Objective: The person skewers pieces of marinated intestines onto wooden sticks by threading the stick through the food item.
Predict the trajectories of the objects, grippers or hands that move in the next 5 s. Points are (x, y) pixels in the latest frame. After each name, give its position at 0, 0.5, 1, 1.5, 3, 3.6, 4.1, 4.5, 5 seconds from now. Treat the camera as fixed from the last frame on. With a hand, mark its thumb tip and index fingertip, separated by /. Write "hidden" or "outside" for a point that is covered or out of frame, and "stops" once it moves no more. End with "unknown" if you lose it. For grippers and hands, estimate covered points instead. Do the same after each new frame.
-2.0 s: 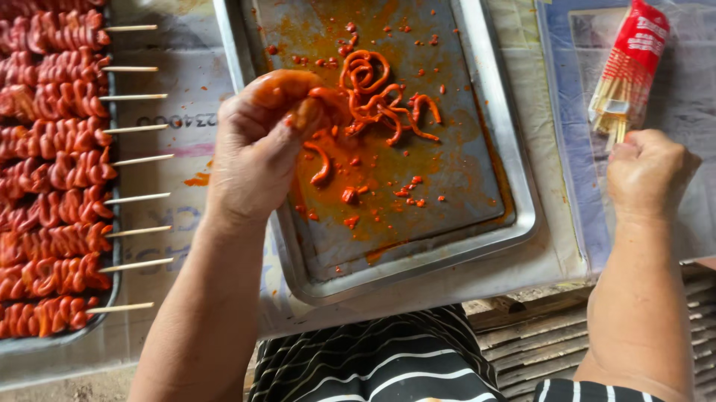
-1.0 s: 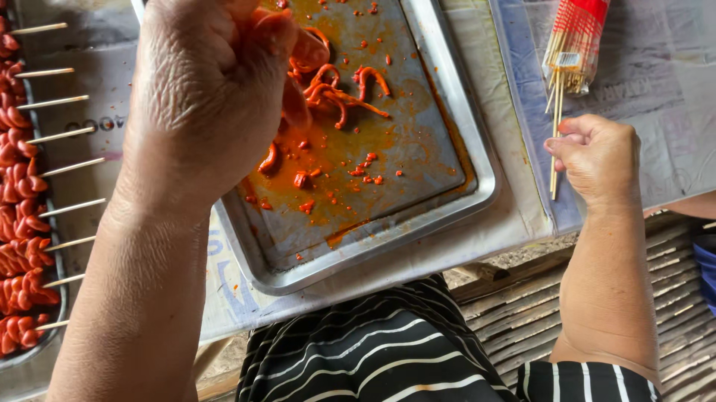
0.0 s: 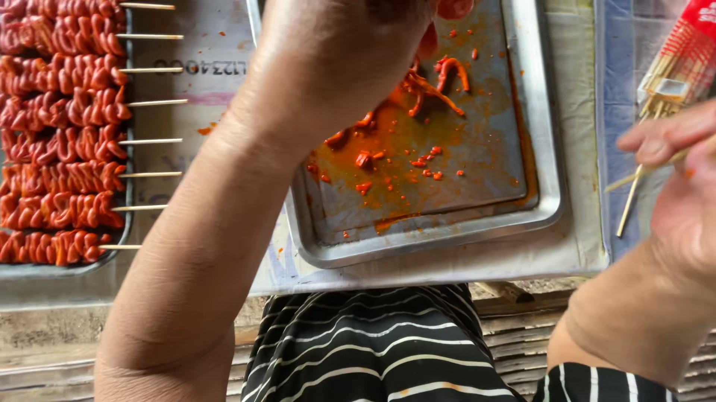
wooden skewer: (654, 168) (527, 45) (542, 31) (475, 43) (416, 78) (421, 81) (430, 75) (417, 78) (421, 83)
long marinated intestine strand: (376, 84) (362, 103) (403, 160) (387, 157) stops
short marinated intestine strand: hidden hidden hidden hidden (361, 44) (373, 48) (395, 36) (383, 44) (377, 46)
right hand: (644, 147)/(648, 125) (528, 56)/(521, 60) (541, 60)/(533, 66) (495, 86)/(491, 90) (455, 112)/(450, 105) (456, 115)/(451, 108) (452, 110)/(451, 103) (447, 115)/(445, 110) (450, 114)/(447, 108)

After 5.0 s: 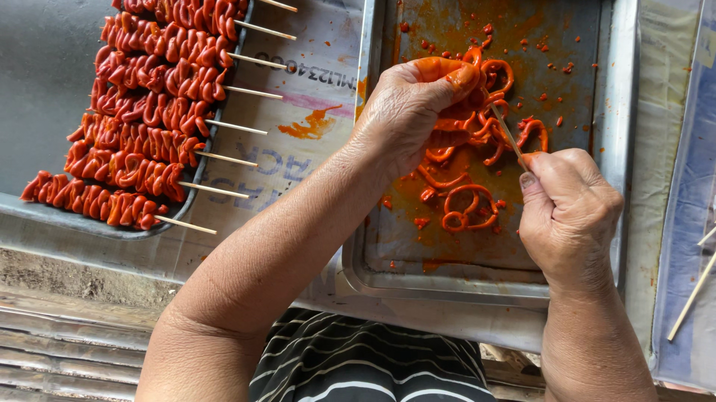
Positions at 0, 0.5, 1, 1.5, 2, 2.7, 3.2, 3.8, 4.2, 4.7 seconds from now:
wooden skewer: (509, 136) (510, 140) (511, 140) (504, 139) (503, 141) (579, 119) (581, 136) (569, 140) (573, 139) (560, 142)
long marinated intestine strand: (458, 193) (458, 193) (458, 193) (458, 193) (458, 193) (458, 193) (476, 205) (481, 168) (473, 146) (471, 153)
short marinated intestine strand: (479, 95) (485, 104) (482, 104) (476, 101) (481, 106) (583, 144) (582, 136) (570, 137) (573, 139) (561, 140)
left hand: (470, 68)/(481, 74) (483, 89)/(487, 88) (480, 83)/(490, 70) (481, 77)/(481, 61) (486, 91)/(485, 77) (458, 76)/(461, 65) (488, 195)/(476, 190) (479, 168)/(481, 165) (498, 121)/(513, 103) (502, 123)/(519, 111)
right hand: (528, 170)/(529, 164) (532, 171)/(533, 163) (528, 174)/(532, 164) (526, 169)/(529, 169) (523, 173)/(525, 171) (580, 175)/(580, 169) (574, 173)/(574, 166) (572, 176)/(569, 167) (569, 177)/(567, 169) (571, 173)/(569, 163)

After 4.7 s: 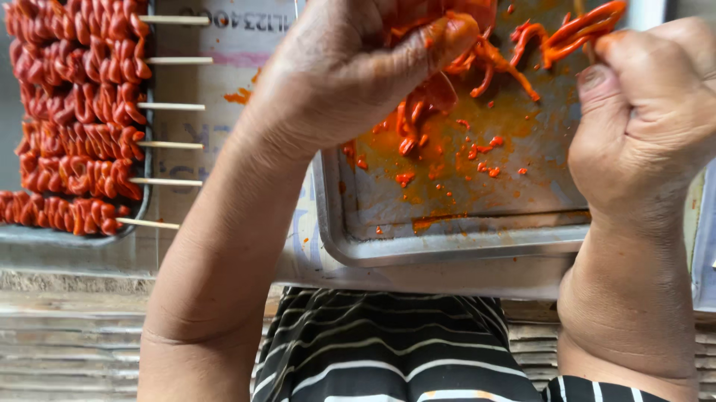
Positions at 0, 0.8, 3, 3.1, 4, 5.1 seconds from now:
wooden skewer: (585, 33) (583, 20) outside outside (488, 42) (490, 49)
long marinated intestine strand: (425, 89) (439, 57) hidden hidden (388, 113) (395, 118)
short marinated intestine strand: (585, 30) (584, 23) (561, 40) (562, 38) (507, 73) (507, 76)
left hand: (468, 33)/(494, 5) outside unknown
right hand: (605, 77)/(598, 63) (616, 71)/(606, 55) (586, 90)/(582, 78) (583, 89)/(580, 80) (537, 92)/(531, 88) (528, 98)/(528, 94)

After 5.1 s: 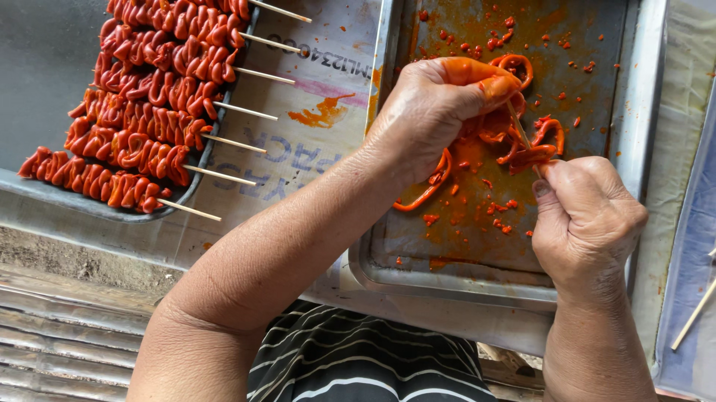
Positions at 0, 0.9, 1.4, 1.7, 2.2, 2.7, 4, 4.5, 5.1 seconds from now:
wooden skewer: (521, 134) (525, 126) (521, 133) (529, 133) (532, 133) (522, 133) (529, 129) (522, 136) (534, 125)
long marinated intestine strand: (442, 165) (442, 151) (444, 147) (448, 147) (450, 137) (447, 135) (476, 126) (490, 115) (497, 109)
short marinated intestine strand: (530, 156) (534, 152) (534, 155) (539, 152) (545, 155) (535, 155) (540, 151) (530, 157) (544, 152)
left hand: (510, 82)/(517, 88) (491, 61)/(495, 36) (500, 69)/(503, 49) (502, 66)/(503, 32) (488, 61)/(497, 52) (495, 63)/(498, 49) (497, 58)/(496, 98) (489, 64)/(509, 69) (511, 60)/(520, 60)
right hand: (541, 176)/(546, 172) (545, 173)/(548, 171) (547, 176)/(551, 174) (550, 172)/(554, 171) (554, 174)/(560, 175) (548, 173)/(552, 173) (548, 171)/(556, 170) (545, 177)/(551, 174) (552, 168)/(560, 164)

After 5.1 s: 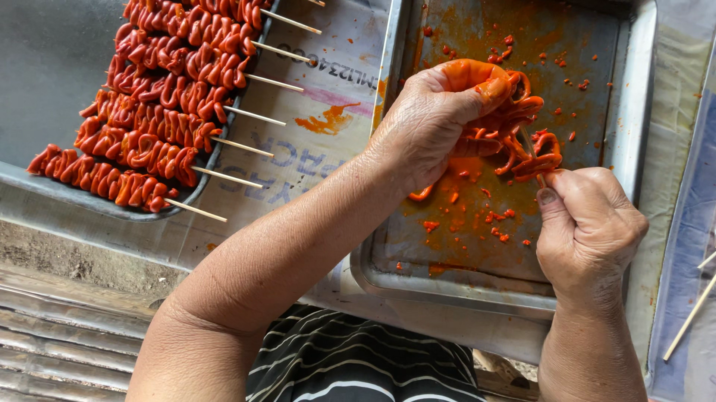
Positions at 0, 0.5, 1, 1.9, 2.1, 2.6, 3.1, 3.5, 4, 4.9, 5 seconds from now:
wooden skewer: (527, 141) (533, 141) (529, 145) (515, 149) (516, 150) (524, 148) (522, 153) (530, 144) (528, 146) (518, 150) (516, 150)
long marinated intestine strand: (492, 125) (492, 125) (479, 130) (473, 133) (479, 137) (491, 129) (495, 131) (504, 123) (503, 128) (490, 130) (488, 131)
left hand: (506, 80)/(514, 80) (511, 88)/(522, 81) (494, 84)/(501, 69) (501, 98)/(503, 85) (506, 104)/(509, 91) (513, 84)/(515, 78) (501, 96)/(511, 102) (503, 89)/(513, 85) (505, 96)/(504, 93) (500, 92)/(501, 76) (499, 96)/(502, 81)
right hand: (544, 182)/(551, 178) (548, 184)/(551, 181) (546, 183)/(552, 182) (534, 185)/(541, 187) (533, 188)/(537, 187) (541, 183)/(546, 183) (540, 187)/(549, 187) (548, 182)/(555, 180) (550, 184)/(554, 183) (541, 186)/(548, 188) (540, 186)/(547, 188)

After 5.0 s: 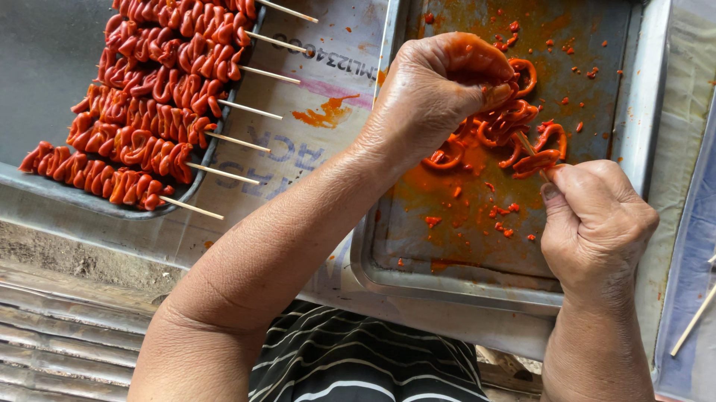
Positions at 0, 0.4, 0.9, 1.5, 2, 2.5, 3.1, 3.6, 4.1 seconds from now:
wooden skewer: (524, 143) (522, 148) (529, 144) (526, 120) (526, 126) (532, 133) (527, 135) (521, 136) (522, 143)
long marinated intestine strand: (496, 123) (496, 126) (508, 133) (523, 131) (520, 129) (521, 129) (510, 124) (504, 124) (509, 131)
left hand: (507, 87)/(511, 70) (509, 99)/(507, 89) (526, 107)/(527, 111) (508, 95)/(522, 113) (504, 80)/(516, 76) (517, 96)/(521, 98) (502, 83)/(505, 71) (502, 76)/(504, 61) (516, 100)/(516, 75)

